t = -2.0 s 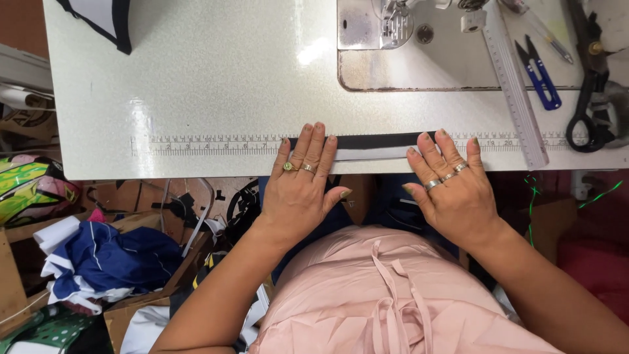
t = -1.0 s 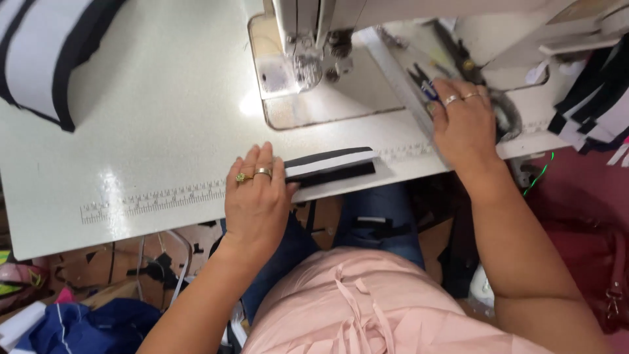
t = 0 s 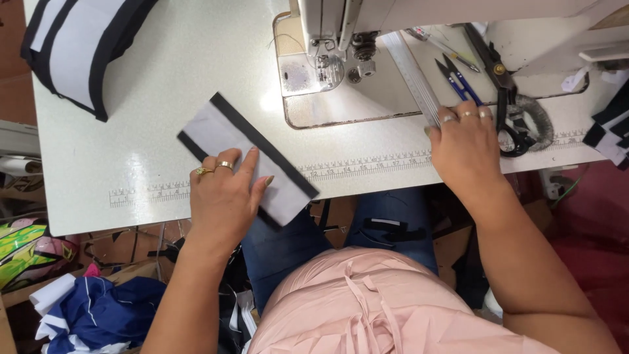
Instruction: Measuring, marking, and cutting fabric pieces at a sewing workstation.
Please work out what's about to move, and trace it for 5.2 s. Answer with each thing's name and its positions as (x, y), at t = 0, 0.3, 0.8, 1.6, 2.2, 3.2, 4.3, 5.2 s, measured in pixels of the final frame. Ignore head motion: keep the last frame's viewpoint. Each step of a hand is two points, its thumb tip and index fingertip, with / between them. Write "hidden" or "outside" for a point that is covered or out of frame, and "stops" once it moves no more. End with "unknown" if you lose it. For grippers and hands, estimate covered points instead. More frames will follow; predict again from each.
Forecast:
black fabric strip with white interfacing: (249, 159) (252, 159) (264, 159) (262, 154) (261, 153) (261, 153) (268, 155) (269, 156)
metal ruler: (421, 90) (405, 135) (335, 175) (276, 177) (279, 175) stops
clear ballpoint pen: (443, 48) (443, 48) (443, 48) (443, 48) (443, 48) (443, 48) hidden (250, 110)
left hand: (270, 177)/(254, 151) (273, 181)/(258, 148) (269, 175)/(233, 142) (281, 178)/(235, 140) (283, 177)/(237, 138) stops
right hand: (433, 130)/(441, 111) (448, 197)/(444, 161) (398, 228)/(384, 201) (325, 167)/(309, 143) (320, 174)/(306, 160) (324, 169)/(311, 154) (444, 55)/(436, 35) (236, 111)/(233, 107)

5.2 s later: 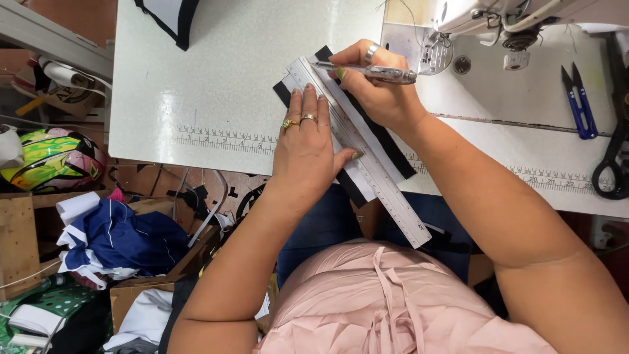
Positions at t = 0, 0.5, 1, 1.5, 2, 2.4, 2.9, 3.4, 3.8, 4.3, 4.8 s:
black fabric strip with white interfacing: (345, 126) (344, 125) (342, 123) (343, 124) (342, 122) (344, 124) (355, 125) (360, 121) (358, 124) outside outside
black fabric strip with white interfacing: (167, 14) (167, 14) (167, 14) (167, 14) (167, 14) (167, 14) (167, 14) (167, 14) outside (309, 12) (388, 110)
metal ruler: (360, 152) (357, 150) (355, 149) (357, 151) (355, 148) (362, 153) (540, 129) (535, 113) (542, 118) stops
clear ballpoint pen: (364, 71) (367, 80) (464, 152) (364, 74) (453, 183) (434, 226) outside (552, 182) (391, 144) outside outside
left hand: (354, 152)/(321, 96) (354, 152)/(321, 95) (355, 151)/(321, 94) (354, 152)/(321, 95) (356, 150)/(320, 93) (352, 148)/(319, 94) (354, 146)/(338, 105) (337, 106)/(328, 75) outside outside (354, 146)/(353, 90)
right hand: (338, 69)/(334, 63) (347, 82)/(337, 74) (424, 151)/(411, 136) (346, 75)/(333, 62) (422, 181)/(408, 178) (430, 233)/(411, 206) (574, 210)/(570, 177) (559, 196)/(558, 155) (387, 158)/(395, 135) outside outside

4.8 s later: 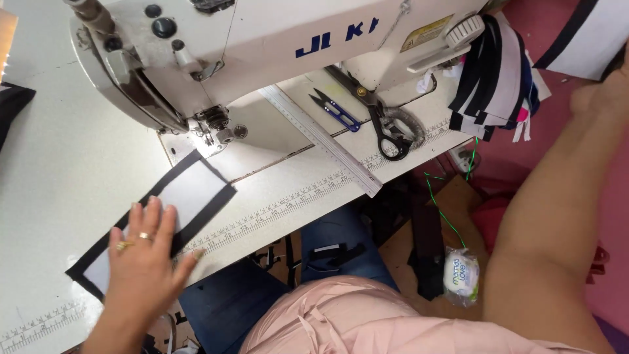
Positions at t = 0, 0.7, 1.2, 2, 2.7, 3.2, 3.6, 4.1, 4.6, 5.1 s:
black fabric strip with white interfacing: (152, 228) (165, 229) (161, 247) (156, 253) (163, 254) (172, 252) (177, 250) (187, 252) (187, 253) (82, 253)
clear ballpoint pen: (515, 121) (554, 61) (308, 107) (308, 117) stops
large black tailor's scissors: (371, 105) (371, 105) (371, 105) (371, 102) (397, 234) (322, 246) (323, 246) (308, 238) (305, 239) (335, 276)
left hand: (192, 244)/(165, 202) (199, 239)/(181, 208) (212, 246)/(196, 220) (216, 234)/(208, 208) (234, 235)/(212, 209) (245, 237)/(220, 210) (248, 238)/(223, 210) (258, 244)/(234, 216) (256, 245)/(234, 217) (124, 259)/(127, 237)
right hand: (628, 28)/(620, 16) (537, 77)/(548, 54) (337, 120)/(323, 98) (406, 149)/(394, 129) (445, 283)/(409, 225) (348, 306)/(333, 250) (341, 298)/(336, 260) (323, 287)/(319, 246) (316, 282)/(317, 252) (371, 312)/(347, 273)

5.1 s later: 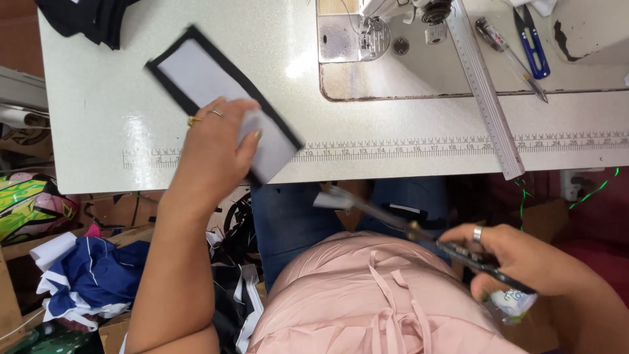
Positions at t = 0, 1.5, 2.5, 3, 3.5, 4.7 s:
black fabric strip with white interfacing: (224, 106) (303, 145) (312, 153) (273, 117) (279, 129) (352, 140)
large black tailor's scissors: (428, 239) (407, 201) (403, 187) (564, 157) (573, 89) (575, 78)
narrow black fabric offcut: hidden hidden (391, 133) (386, 135) (396, 218) (396, 218)
left hand: (250, 131)/(257, 111) (336, 155)/(339, 138) (350, 173)/(356, 151) (358, 155)/(373, 121) (322, 194)/(311, 133) (309, 149)/(307, 142)
right hand: (462, 289)/(439, 241) (412, 253)/(414, 215) (399, 233)/(405, 201) (546, 212)/(567, 167) (572, 146)/(589, 107) (396, 138)/(393, 135)

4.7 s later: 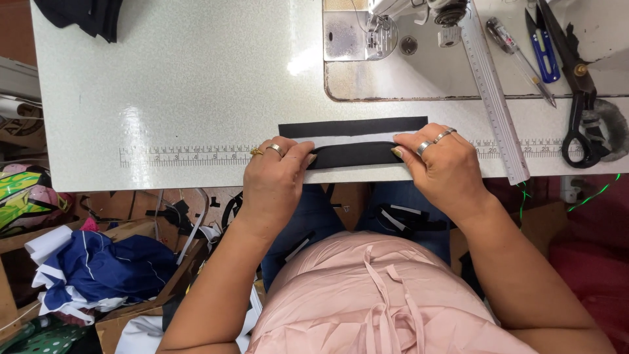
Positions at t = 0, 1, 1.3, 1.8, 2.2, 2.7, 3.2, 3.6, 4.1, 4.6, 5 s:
black fabric strip with white interfacing: (354, 144) (355, 143) (355, 144) (357, 145) (355, 143) (363, 141) (362, 147) (357, 161) (359, 156) stops
left hand: (310, 153)/(308, 146) (306, 151)/(320, 140) (304, 153)/(316, 140) (376, 213)/(363, 159) (339, 207)/(320, 158) (329, 152)/(336, 126) (334, 144)/(329, 152) (325, 178)/(330, 168) (318, 157)/(318, 149) stops
right hand: (398, 143)/(396, 140) (350, 198)/(344, 162) (351, 195)/(343, 164) (356, 197)/(347, 164) (364, 192)/(359, 161) (390, 157)/(399, 134) (387, 142)/(389, 147) (395, 179)/(393, 168) (400, 149)/(400, 145) (400, 147)/(398, 140) (382, 166)/(366, 144)

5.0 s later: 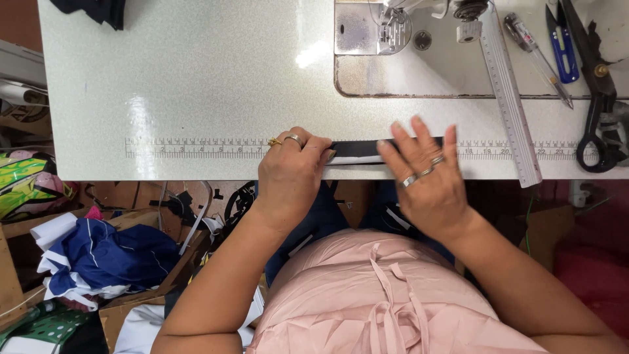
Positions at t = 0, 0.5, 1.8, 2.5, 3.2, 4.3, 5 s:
black fabric strip with white interfacing: (364, 151) (361, 152) (362, 151) (363, 153) (360, 146) (318, 116) (314, 113)
metal ruler: (508, 95) (508, 95) (508, 95) (508, 95) (508, 99) (338, 133) (333, 143)
left hand: (326, 150)/(324, 143) (337, 150)/(327, 127) (348, 202)/(335, 146) (331, 196)/(319, 142) (322, 150)/(336, 143) (309, 137)/(293, 103) (337, 152)/(299, 102)
right hand: (390, 164)/(375, 140) (361, 186)/(351, 153) (354, 210)/(356, 157) (377, 203)/(384, 156) (520, 197)/(529, 160) (390, 210)/(383, 180) (381, 138)/(373, 115)

